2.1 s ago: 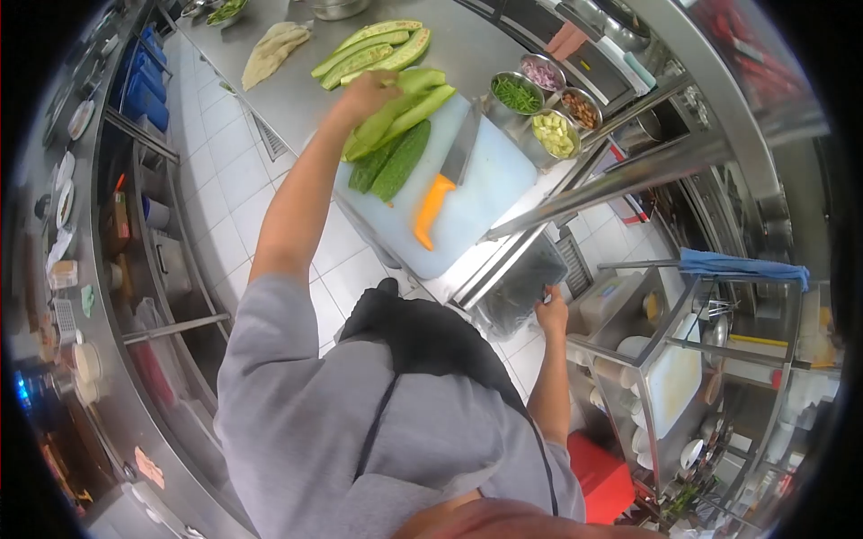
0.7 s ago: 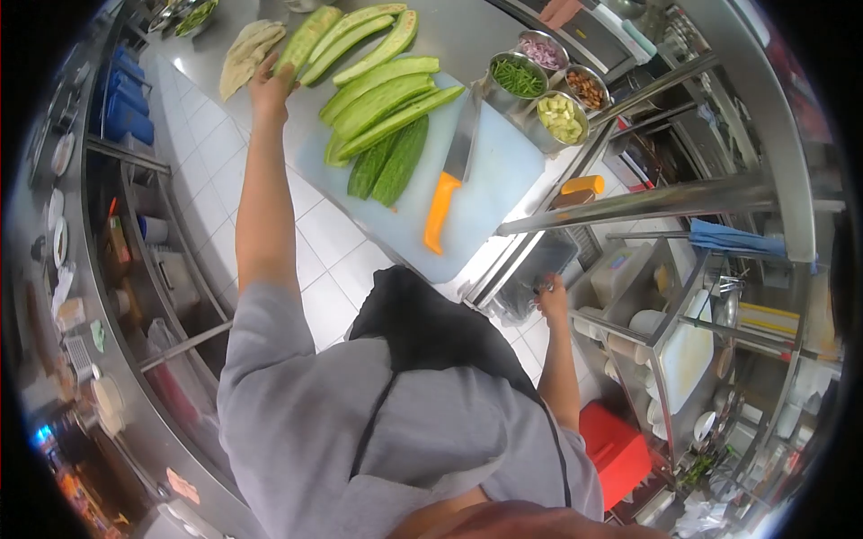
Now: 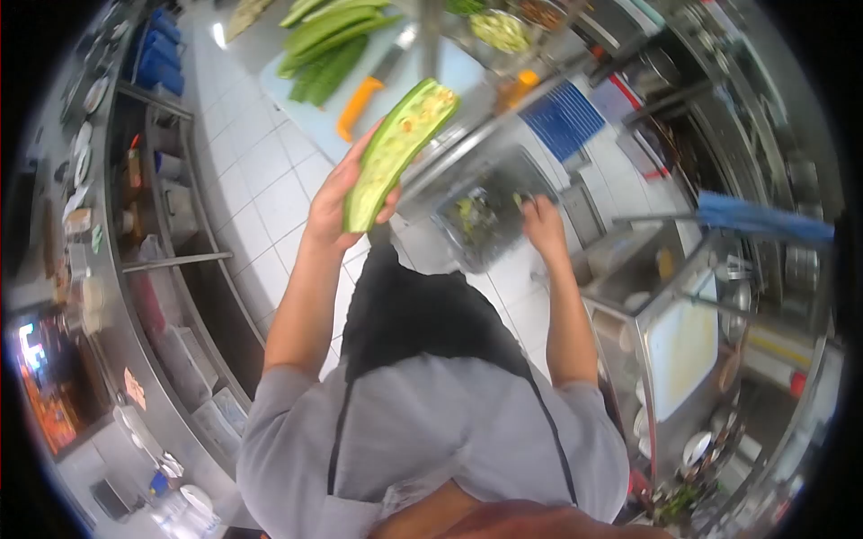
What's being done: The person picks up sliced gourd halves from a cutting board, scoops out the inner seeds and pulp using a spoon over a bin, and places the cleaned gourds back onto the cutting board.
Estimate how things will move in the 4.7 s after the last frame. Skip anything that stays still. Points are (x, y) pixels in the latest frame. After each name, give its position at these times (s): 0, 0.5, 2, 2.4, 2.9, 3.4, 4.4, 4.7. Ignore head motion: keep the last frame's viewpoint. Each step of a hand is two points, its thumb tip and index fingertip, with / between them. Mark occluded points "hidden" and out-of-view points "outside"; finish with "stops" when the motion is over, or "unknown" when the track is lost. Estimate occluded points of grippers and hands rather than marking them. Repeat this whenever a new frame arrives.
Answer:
short green gourd half: (395, 151) (552, 193) (541, 179) (550, 183) (542, 162) (565, 173) (559, 162) (566, 165)
metal spoon: (522, 202) (613, 172) (562, 198) (554, 229) (537, 216) (590, 182) (554, 229) (555, 204)
left hand: (346, 158)/(388, 125) (534, 177)/(545, 160) (534, 162)/(538, 158) (542, 166)/(550, 168) (520, 148)/(533, 148) (545, 165)/(557, 148) (547, 147)/(552, 142) (549, 150)/(562, 141)
right hand: (526, 204)/(531, 211) (615, 181)/(616, 171) (540, 193)/(547, 188) (538, 215)/(536, 208) (539, 222)/(537, 218) (589, 180)/(591, 174) (534, 218)/(538, 201) (555, 213)/(553, 208)

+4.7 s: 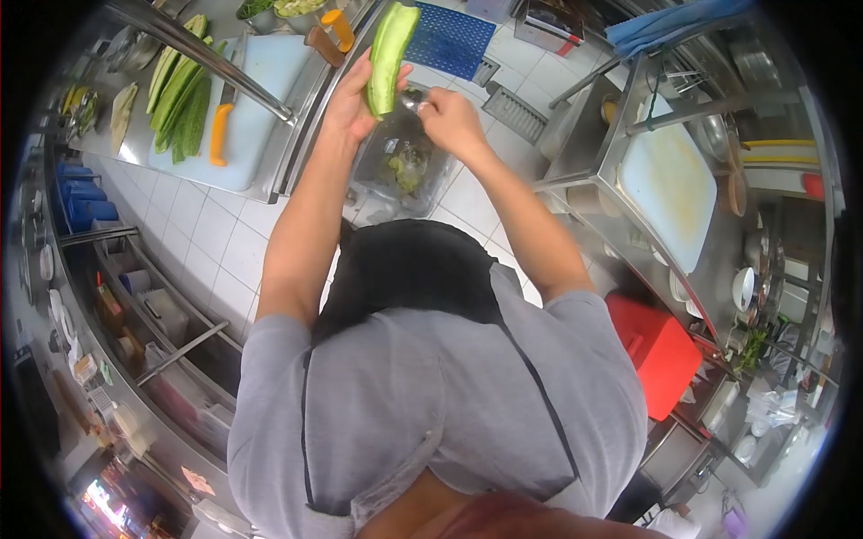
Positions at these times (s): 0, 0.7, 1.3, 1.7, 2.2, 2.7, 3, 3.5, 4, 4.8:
short green gourd half: (388, 58) (371, 77) (393, 99) (400, 84) (406, 65) (392, 71) (400, 72) (397, 67) (404, 69) (406, 73)
metal spoon: (418, 101) (451, 65) (439, 61) (433, 85) (410, 101) (415, 85) (427, 65) (434, 101) (435, 120) (438, 70)
left hand: (368, 58)/(387, 44) (296, 70)/(375, 52) (377, 98)/(397, 80) (392, 88)/(400, 63) (380, 68)/(397, 59) (366, 83)/(379, 65) (380, 79)/(391, 60) (372, 74)/(383, 59) (382, 78)/(390, 61) (385, 77)/(397, 60)
right hand: (421, 108)/(421, 106) (431, 76)/(438, 67) (444, 70)/(450, 66) (411, 89)/(422, 83) (401, 102)/(409, 95) (426, 91)/(429, 87) (425, 68)/(429, 59) (402, 101)/(405, 91) (398, 116)/(402, 111) (431, 73)/(435, 68)

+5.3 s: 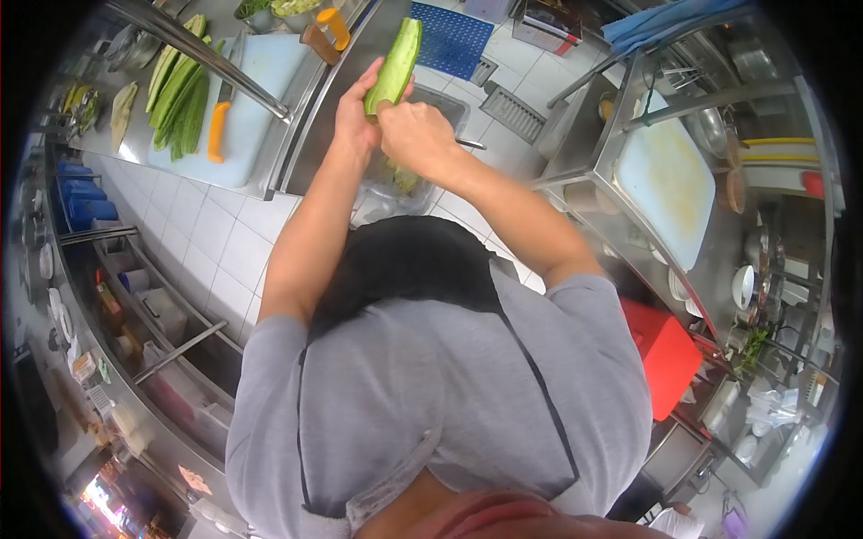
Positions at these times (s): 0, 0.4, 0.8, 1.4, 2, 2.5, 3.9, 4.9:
short green gourd half: (395, 66) (398, 67) (406, 72) (383, 70) (370, 69) (223, 174) (154, 108) (154, 108)
long curved gourd half with orange seeds: (169, 59) (169, 59) (169, 59) (169, 59) (169, 59) (169, 59) (201, 40) (116, 174)
metal spoon: (426, 131) (432, 114) (464, 63) (413, 124) (429, 106) (420, 153) (368, 139) (374, 128)
left hand: (375, 75)/(385, 59) (381, 78)/(387, 62) (385, 77)/(393, 61) (360, 75)/(372, 58) (347, 76)/(358, 60) (192, 188)/(214, 166) (186, 52)/(184, 53) (97, 186)/(106, 161)
right hand: (392, 130)/(395, 123) (399, 111)/(403, 103) (435, 57)/(440, 54) (410, 124)/(414, 121) (440, 113)/(447, 113) (418, 158)/(429, 157) (362, 143)/(377, 144) (373, 130)/(384, 126)

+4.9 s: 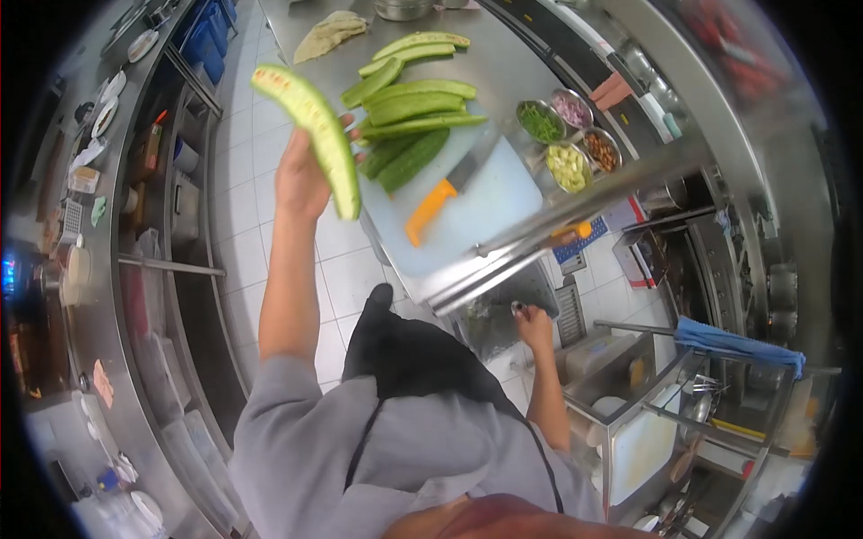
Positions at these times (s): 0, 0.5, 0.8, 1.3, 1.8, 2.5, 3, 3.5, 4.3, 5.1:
long curved gourd half with orange seeds: (321, 132) (548, 363) (568, 344) (565, 332) (551, 329) (556, 338) (573, 341) (574, 355) (565, 318) (576, 341)
metal spoon: (518, 310) (572, 330) (615, 323) (610, 320) (586, 336) (578, 332) (579, 335) (572, 338) (572, 350) (545, 325)
left hand: (302, 128)/(329, 110) (538, 359)/(554, 321) (588, 332)/(593, 304) (587, 315)/(594, 300) (567, 310)/(570, 304) (551, 329)/(555, 316) (567, 335)/(568, 316) (546, 359)/(564, 330) (539, 327)/(553, 292) (560, 340)/(562, 316)
right hand: (518, 313)/(524, 314) (574, 332)/(575, 334) (617, 329)/(619, 325) (599, 315)/(601, 310) (568, 338)/(571, 331) (566, 335)/(564, 329) (568, 328)/(570, 327) (560, 342)/(562, 335) (563, 347)/(561, 345) (545, 326)/(546, 318)

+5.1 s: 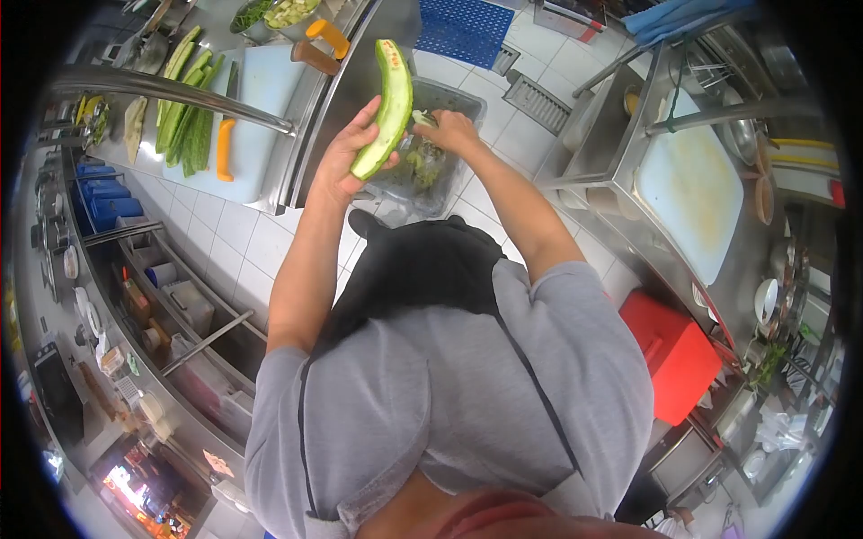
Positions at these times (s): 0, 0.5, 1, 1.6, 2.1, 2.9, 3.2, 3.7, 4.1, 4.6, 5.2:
long curved gourd half with orange seeds: (392, 110) (397, 100) (389, 92) (393, 95) (402, 88) (414, 91) (417, 91) (415, 89) (414, 87) (417, 95) (390, 99)
metal spoon: (434, 124) (437, 90) (429, 123) (441, 108) (407, 128) (439, 139) (437, 138) (444, 143) (423, 141) (448, 170) (459, 116)
left hand: (377, 126)/(387, 103) (384, 108)/(391, 93) (374, 101)/(381, 92) (376, 114)/(387, 100) (385, 118)/(387, 100) (393, 111)/(400, 99) (390, 114)/(398, 102) (394, 110)/(397, 95) (395, 111)/(397, 93) (399, 115)/(404, 101) (375, 132)/(382, 105)
right hand: (430, 125)/(432, 118) (419, 90)/(422, 85) (402, 132)/(405, 127) (415, 107)/(420, 106) (408, 133)/(410, 131) (414, 144)/(417, 142) (412, 144)/(415, 141) (418, 149)/(419, 145) (401, 150)/(406, 152) (411, 168)/(424, 168) (442, 117)/(445, 113)

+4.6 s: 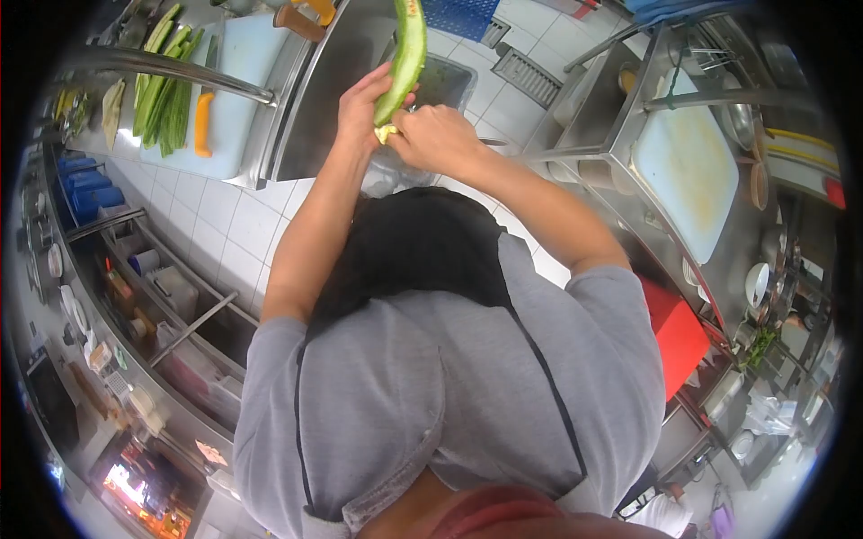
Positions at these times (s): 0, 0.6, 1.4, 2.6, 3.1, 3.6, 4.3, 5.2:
long curved gourd half with orange seeds: (407, 59) (378, 63) (379, 51) (394, 52) (389, 58) (385, 50) (392, 53) (312, 43)
metal spoon: (440, 136) (450, 83) (417, 63) (430, 100) (439, 58) (429, 75) (423, 124) (433, 83)
left hand: (388, 80)/(393, 66) (362, 97)/(369, 70) (374, 77)/(371, 57) (379, 68)/(383, 52) (372, 79)/(378, 58) (362, 65)/(373, 46) (370, 74)/(380, 54) (341, 86)/(326, 31)
right hand: (401, 135)/(414, 134) (432, 84)/(435, 80) (398, 69)/(401, 69) (400, 110)/(401, 100) (428, 63)/(430, 61) (398, 81)/(400, 80) (401, 129)/(397, 125) (412, 88)/(434, 92)

